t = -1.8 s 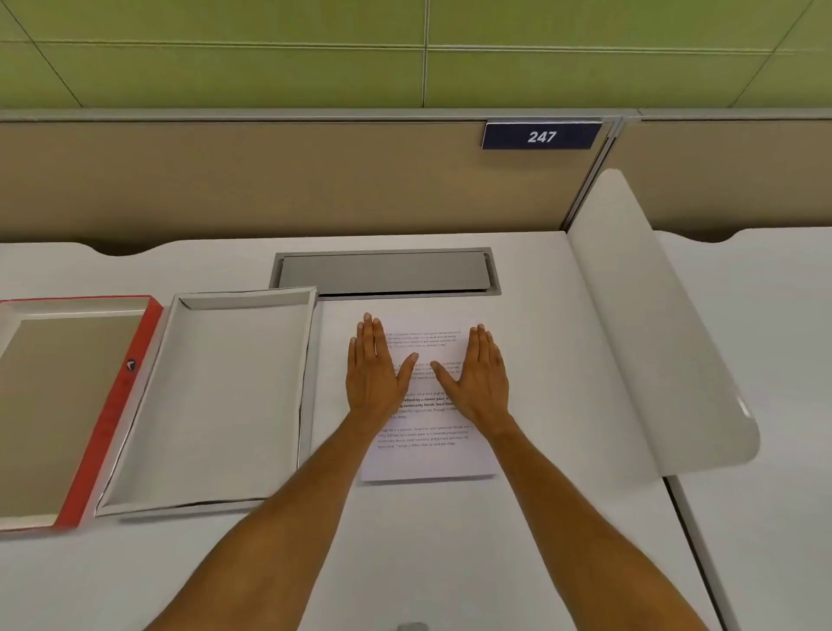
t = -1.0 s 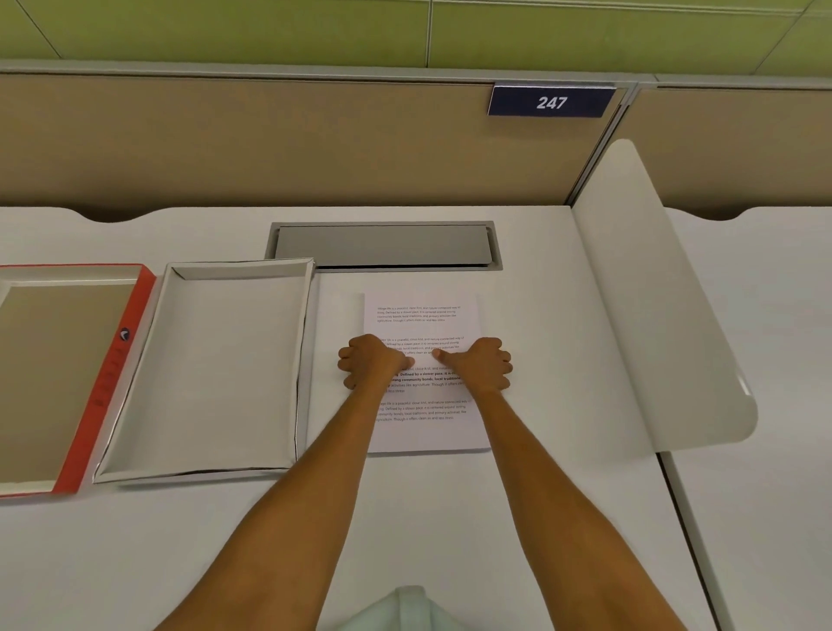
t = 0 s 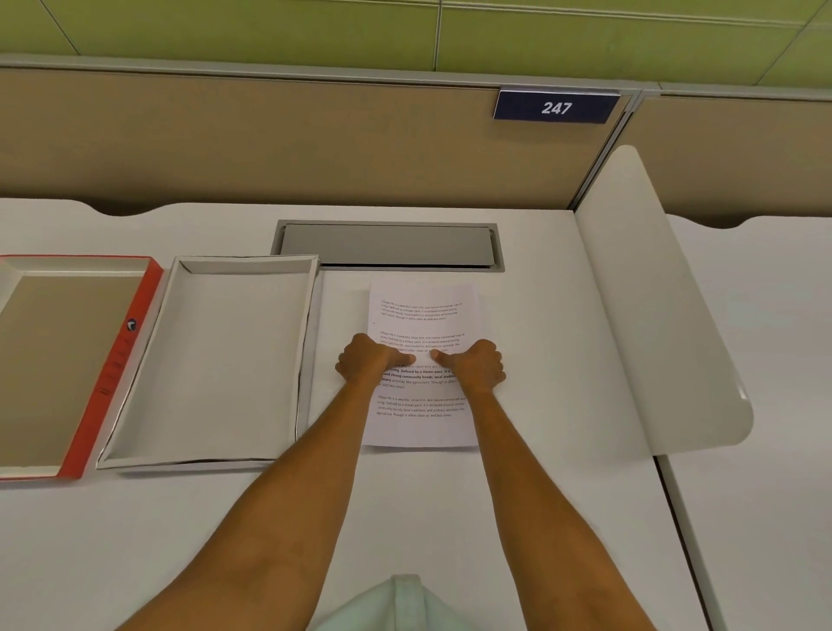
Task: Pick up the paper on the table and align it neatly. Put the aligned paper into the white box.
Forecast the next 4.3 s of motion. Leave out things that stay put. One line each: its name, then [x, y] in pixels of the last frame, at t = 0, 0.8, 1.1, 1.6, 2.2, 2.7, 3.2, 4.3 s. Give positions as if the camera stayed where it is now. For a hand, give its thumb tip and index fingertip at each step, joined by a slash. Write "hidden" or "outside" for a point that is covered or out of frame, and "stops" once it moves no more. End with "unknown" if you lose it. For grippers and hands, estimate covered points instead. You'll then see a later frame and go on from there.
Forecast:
stack of printed paper: [424, 362] [442, 308] [444, 320] [440, 323] [439, 318] [434, 308] [383, 335] [204, 342]
left hand: [412, 355]/[379, 353] [422, 315]/[386, 293] [424, 325]/[387, 298] [416, 332]/[376, 296] [417, 325]/[380, 294] [415, 308]/[377, 286] [369, 324]/[336, 305] [191, 338]/[181, 317]
right hand: [432, 350]/[476, 353] [454, 311]/[498, 294] [454, 323]/[499, 305] [449, 331]/[502, 302] [448, 324]/[501, 304] [445, 303]/[497, 297] [403, 322]/[448, 313] [238, 333]/[279, 319]

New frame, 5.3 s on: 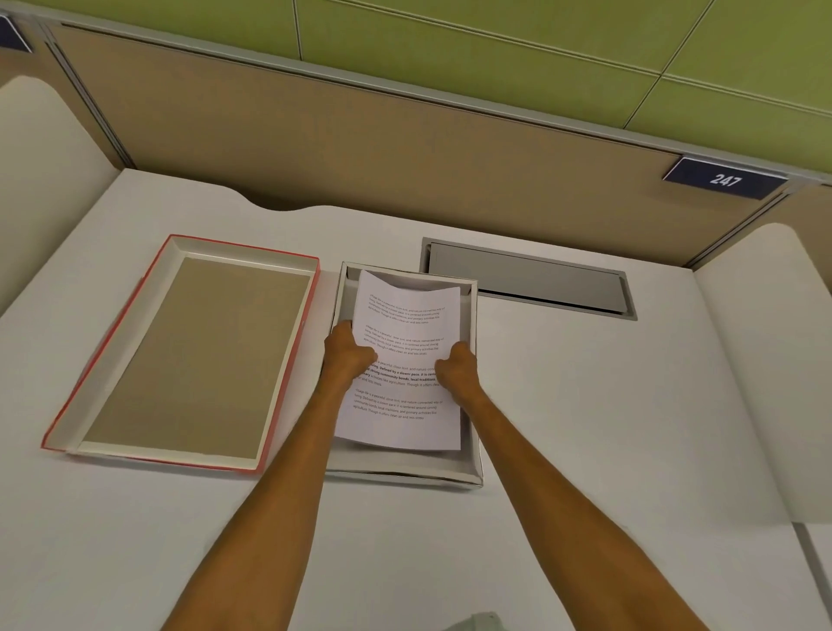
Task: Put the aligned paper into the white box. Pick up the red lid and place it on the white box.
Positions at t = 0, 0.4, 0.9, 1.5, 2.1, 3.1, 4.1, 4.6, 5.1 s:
left hand: [375, 357]/[369, 338] [371, 358]/[363, 340] [373, 358]/[352, 348] [376, 362]/[351, 349] [378, 361]/[353, 345] [411, 434]/[404, 421] [402, 441]/[404, 438] [270, 347]/[267, 334] [139, 345]/[112, 321]
right hand: [437, 360]/[443, 353] [440, 363]/[447, 355] [443, 369]/[447, 360] [450, 372]/[457, 363] [452, 376]/[458, 365] [428, 303]/[411, 284] [430, 300]/[407, 283] [375, 318]/[379, 291] [278, 364]/[304, 334]

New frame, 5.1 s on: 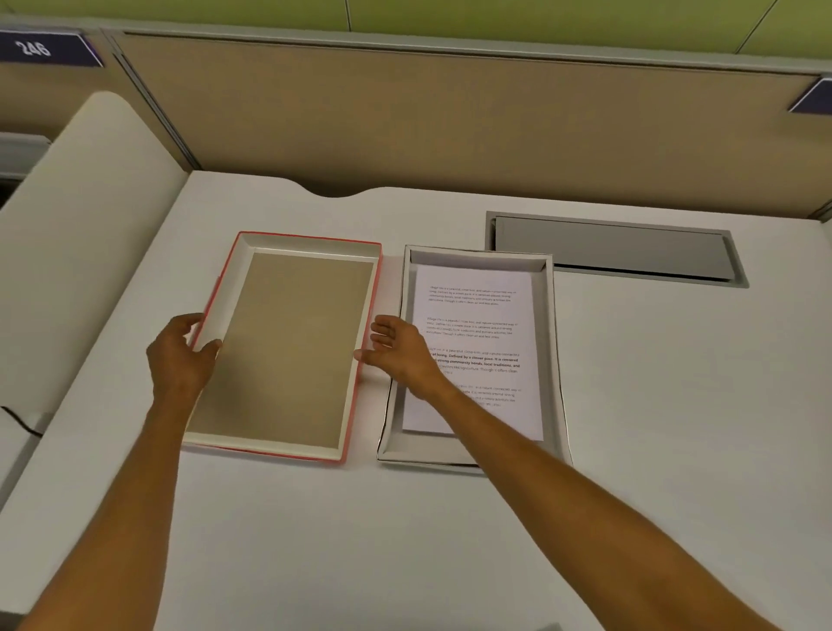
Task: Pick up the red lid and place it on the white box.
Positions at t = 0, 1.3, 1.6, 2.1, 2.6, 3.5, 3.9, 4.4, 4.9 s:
red box lid: [286, 342] [278, 323] [286, 318] [324, 313] [360, 294] [481, 348] [476, 352] stops
left hand: [224, 342]/[199, 321] [197, 323]/[167, 292] [234, 311]/[186, 267] [236, 317]/[254, 313] [317, 311]/[345, 328] [411, 329]/[390, 304] [411, 331]/[390, 304] [412, 335]/[379, 315] [450, 337]/[428, 300]
right hand: [353, 356]/[375, 324] [255, 304]/[282, 304] [210, 262]/[225, 295] [274, 260]/[286, 258] [394, 247]/[389, 247] [580, 335]/[577, 339] [572, 346]/[565, 353] [567, 344]/[574, 344] [507, 345]/[537, 309]

